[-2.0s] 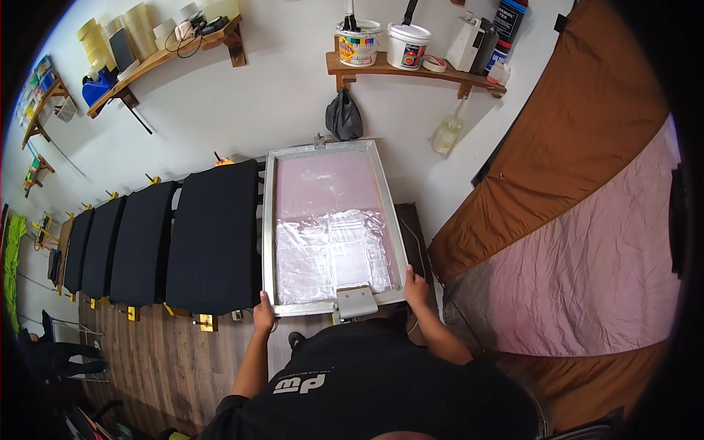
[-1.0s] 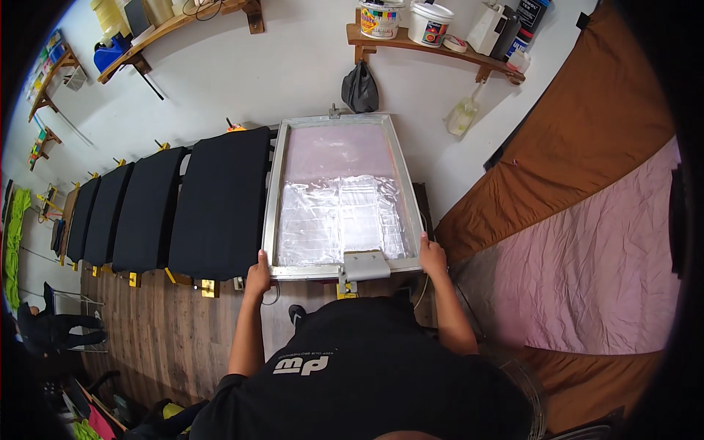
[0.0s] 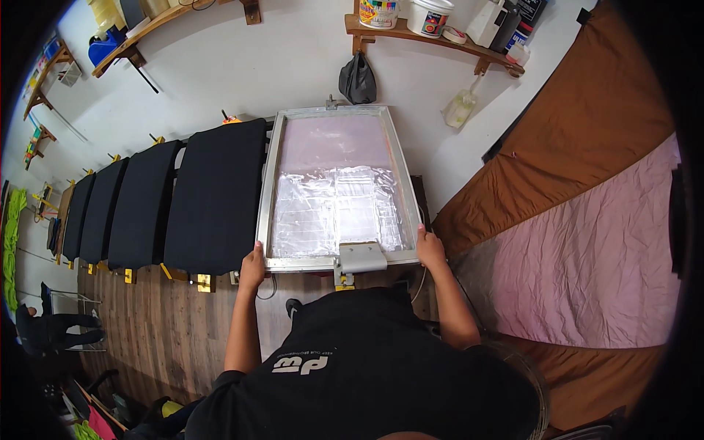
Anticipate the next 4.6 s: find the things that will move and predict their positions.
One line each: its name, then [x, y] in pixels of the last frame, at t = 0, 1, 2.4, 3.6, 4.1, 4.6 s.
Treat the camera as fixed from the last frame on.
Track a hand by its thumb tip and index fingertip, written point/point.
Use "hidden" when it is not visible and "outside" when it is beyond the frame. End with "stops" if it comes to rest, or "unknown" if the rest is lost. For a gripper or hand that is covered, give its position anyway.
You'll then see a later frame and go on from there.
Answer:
metal-handled squeegee: [362, 257] [362, 257] [362, 257] [359, 228] [358, 248] [358, 250]
left hand: [257, 240]/[267, 260] [257, 243]/[265, 262] [272, 253]/[259, 266] [355, 237]/[345, 228] [352, 249]/[350, 241] [354, 249]/[350, 243]
right hand: [421, 225]/[420, 242] [421, 225]/[419, 239] [413, 245]/[424, 250] [366, 234]/[365, 229] [361, 251]/[359, 240] [363, 250]/[363, 245]

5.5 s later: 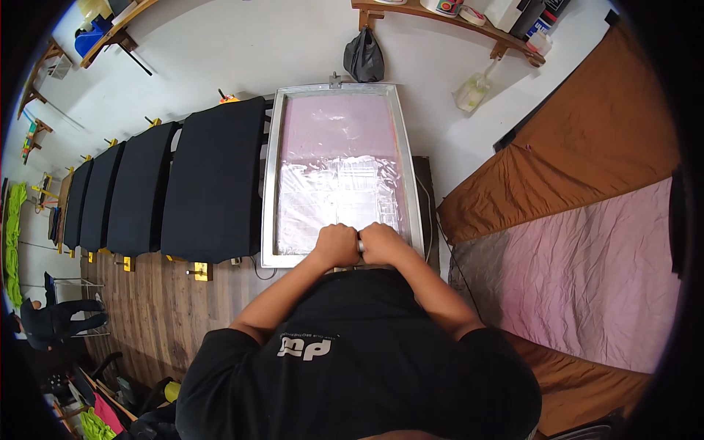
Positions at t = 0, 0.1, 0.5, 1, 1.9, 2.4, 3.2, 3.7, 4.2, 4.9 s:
metal-handled squeegee: [360, 246] [360, 238] [358, 210] [361, 228] [360, 215] [360, 236] [361, 209] [358, 236] [358, 245] [360, 243]
left hand: [354, 248]/[348, 245] [353, 242]/[347, 238] [352, 215]/[346, 211] [354, 233]/[346, 230] [353, 219]/[348, 216] [352, 238]/[348, 235] [355, 213]/[350, 210] [351, 241]/[345, 238] [353, 247]/[348, 241] [353, 247]/[346, 243]
right hand: [369, 248]/[369, 243] [371, 242]/[368, 238] [367, 218]/[366, 213] [371, 232]/[369, 227] [368, 220]/[365, 215] [371, 240]/[368, 234] [367, 213]/[365, 208] [370, 241]/[367, 235] [369, 247]/[367, 241] [369, 247]/[368, 243]

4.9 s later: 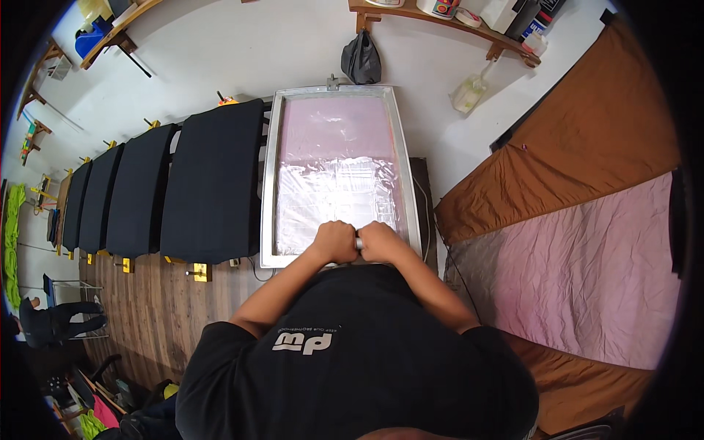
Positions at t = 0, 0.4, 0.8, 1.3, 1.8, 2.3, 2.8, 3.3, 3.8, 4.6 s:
metal-handled squeegee: [359, 243] [359, 219] [358, 237] [359, 240] [358, 223] [361, 214] [360, 240] [357, 239] [357, 212] [359, 240]
left hand: [351, 246]/[345, 243] [351, 222]/[349, 216] [350, 240]/[347, 236] [352, 242]/[346, 238] [350, 225]/[349, 218] [352, 220]/[349, 217] [353, 243]/[347, 240] [352, 235]/[348, 230] [352, 215]/[347, 211] [350, 245]/[345, 239]
right hand: [368, 247]/[367, 243] [366, 224]/[363, 218] [370, 240]/[367, 237] [368, 243]/[366, 238] [365, 225]/[362, 218] [371, 220]/[367, 216] [369, 244]/[367, 239] [361, 236]/[361, 229] [362, 217]/[363, 212] [365, 246]/[366, 239]

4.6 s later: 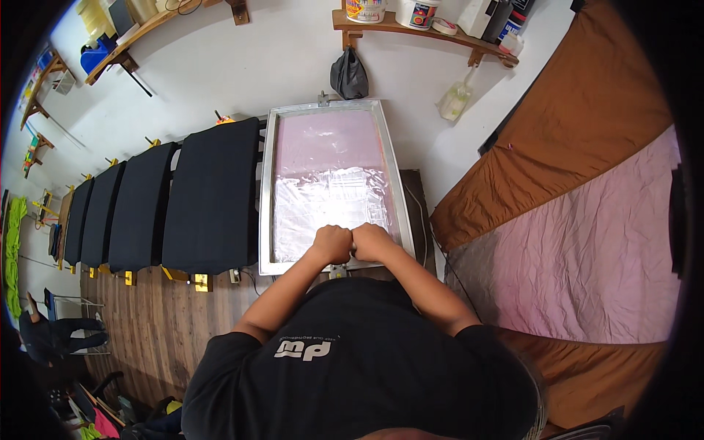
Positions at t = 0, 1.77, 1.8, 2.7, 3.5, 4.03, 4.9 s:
metal-handled squeegee: [353, 246] [351, 237] [355, 242] [358, 252] [354, 211] [354, 213] [356, 238]
left hand: [345, 251]/[339, 246] [347, 237]/[342, 231] [348, 241]/[344, 235] [353, 254]/[348, 248] [347, 215]/[341, 211] [348, 219]/[342, 214] [351, 238]/[346, 230]
right hand: [359, 252]/[360, 245] [358, 241]/[356, 235] [359, 244]/[357, 238] [363, 254]/[365, 250] [362, 214]/[360, 209] [363, 218]/[361, 214] [358, 237]/[358, 229]

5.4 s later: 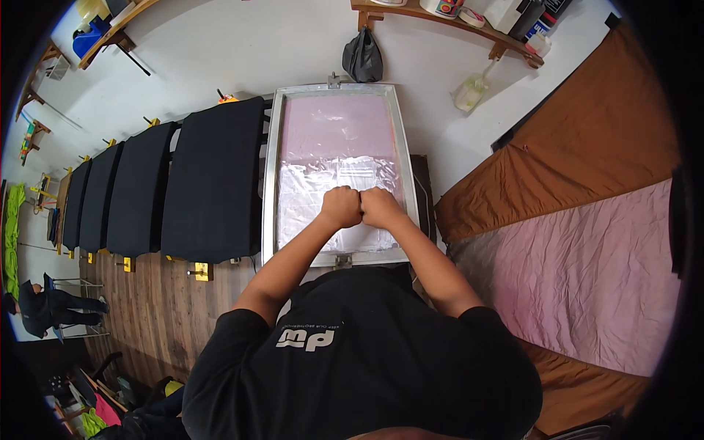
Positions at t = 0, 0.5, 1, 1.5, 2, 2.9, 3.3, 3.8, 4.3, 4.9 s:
metal-handled squeegee: [361, 209] [362, 241] [364, 245] [363, 220] [364, 218] [362, 216] [361, 222] [361, 211] [363, 225] [361, 222]
left hand: [355, 211]/[351, 207] [356, 244]/[349, 241] [358, 248]/[350, 243] [356, 225]/[350, 221] [356, 222]/[350, 219] [358, 218]/[352, 211] [355, 222]/[353, 217] [354, 216]/[349, 213] [357, 232]/[349, 227] [355, 225]/[348, 222]
right hand: [367, 213]/[366, 209] [371, 245]/[370, 239] [369, 246]/[368, 238] [371, 225]/[370, 220] [370, 222]/[368, 218] [365, 218]/[365, 211] [366, 225]/[365, 217] [367, 217]/[367, 212] [370, 232]/[369, 227] [368, 227]/[368, 221]

